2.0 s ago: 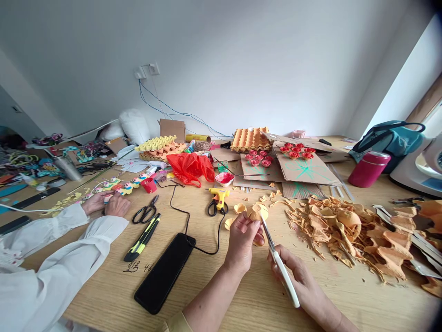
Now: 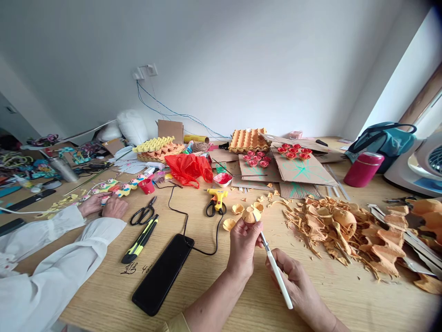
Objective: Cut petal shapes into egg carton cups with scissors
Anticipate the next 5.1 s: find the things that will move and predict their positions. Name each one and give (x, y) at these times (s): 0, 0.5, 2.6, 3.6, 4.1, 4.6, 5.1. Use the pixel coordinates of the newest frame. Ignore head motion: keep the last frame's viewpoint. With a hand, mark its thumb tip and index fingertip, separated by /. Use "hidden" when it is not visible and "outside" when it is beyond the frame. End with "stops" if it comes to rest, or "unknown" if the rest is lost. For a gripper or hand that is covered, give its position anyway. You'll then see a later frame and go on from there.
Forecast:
white-handled scissors: (272, 261) (273, 257) (299, 224) (296, 223) (293, 225) (298, 221) (294, 226)
orange egg carton cup: (251, 216) (251, 214) (271, 233) (251, 223) stops
orange egg carton cup: (255, 239) (255, 239) (255, 239) (255, 239) (288, 239) (288, 238) (286, 232)
left hand: (263, 221)/(258, 228) (260, 220)/(258, 226) (282, 251)/(290, 251) (250, 231)/(252, 232) (275, 246)/(283, 245) (276, 245)/(282, 247) (279, 242)/(274, 230)
right hand: (266, 261)/(274, 276) (268, 259)/(273, 274) (286, 236)/(297, 238) (292, 234)/(300, 238) (287, 236)/(297, 240) (286, 233)/(294, 234) (282, 235)/(285, 233)

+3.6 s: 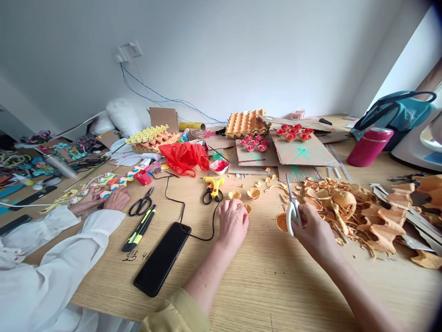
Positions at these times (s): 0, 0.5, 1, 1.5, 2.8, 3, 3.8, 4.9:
white-handled scissors: (291, 207) (288, 209) (294, 205) (289, 210) (281, 222) (279, 221) (272, 230) (267, 237)
orange egg carton cup: (282, 222) (279, 225) (278, 223) (273, 218) (259, 206) (259, 211) (244, 197) (249, 200)
left hand: (245, 216)/(247, 217) (269, 230)/(277, 229) (270, 229)/(276, 231) (273, 227)/(268, 215) (253, 209)/(253, 212) (252, 208)/(250, 215) (240, 202)/(240, 204) (246, 205)/(246, 207)
right hand: (287, 218)/(295, 222) (282, 220)/(292, 224) (281, 218)/(289, 217) (275, 220)/(280, 218) (276, 223)/(281, 234) (274, 225)/(281, 234) (264, 238)/(273, 246) (261, 241)/(267, 251)

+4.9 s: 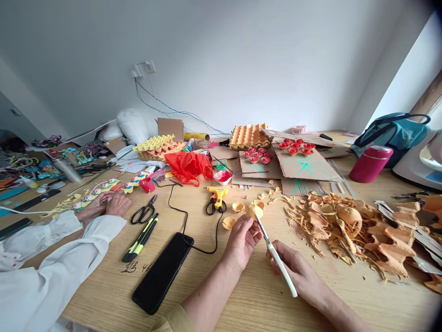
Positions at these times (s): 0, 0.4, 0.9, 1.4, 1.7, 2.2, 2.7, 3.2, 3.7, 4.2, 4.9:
orange egg carton cup: (254, 212) (254, 212) (254, 212) (253, 212) (252, 213) (250, 214) (252, 210) (244, 207) (248, 211) stops
left hand: (252, 218)/(252, 220) (251, 217)/(251, 219) (252, 218)/(252, 220) (251, 217)/(251, 221) (259, 219)/(257, 222) (261, 219)/(258, 224) (255, 217)/(254, 220) (238, 210)/(241, 213) (241, 212)/(246, 217) (252, 216)/(250, 218) (254, 218)/(253, 219)

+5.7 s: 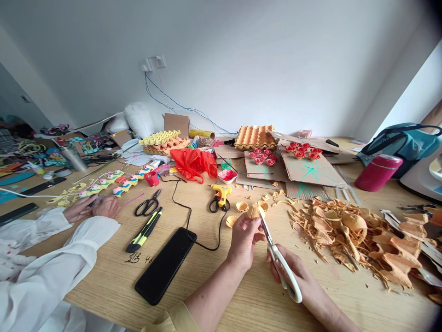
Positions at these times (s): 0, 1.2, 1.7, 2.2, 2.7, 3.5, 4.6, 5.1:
left hand: (262, 219)/(259, 220) (262, 218)/(259, 218) (267, 219)/(261, 223) (263, 217)/(259, 220) (248, 211)/(249, 214) (257, 214)/(254, 219) (260, 217)/(258, 220) (261, 218)/(256, 222)

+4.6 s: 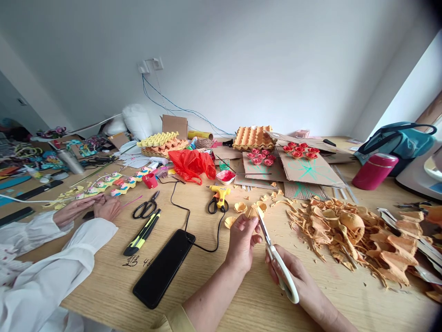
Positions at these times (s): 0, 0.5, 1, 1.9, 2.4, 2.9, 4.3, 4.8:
left hand: (258, 217)/(256, 221) (258, 218)/(255, 222) (258, 217)/(256, 219) (255, 213)/(253, 216) (244, 210)/(247, 213) (255, 215)/(253, 216) (258, 219)/(256, 220) (258, 217)/(256, 219)

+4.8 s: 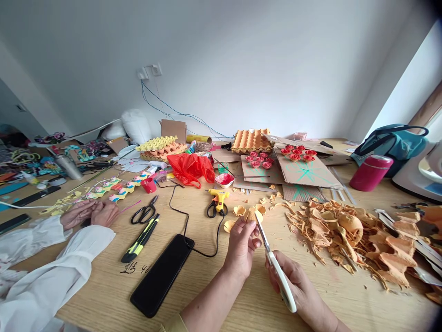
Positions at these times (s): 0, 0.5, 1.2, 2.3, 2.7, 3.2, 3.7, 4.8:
left hand: (256, 221)/(254, 223) (260, 222)/(255, 225) (242, 215)/(242, 215) (254, 220)/(249, 221) (256, 219)/(250, 222) (255, 221)/(252, 222) (258, 223)/(256, 225) (258, 222)/(257, 222)

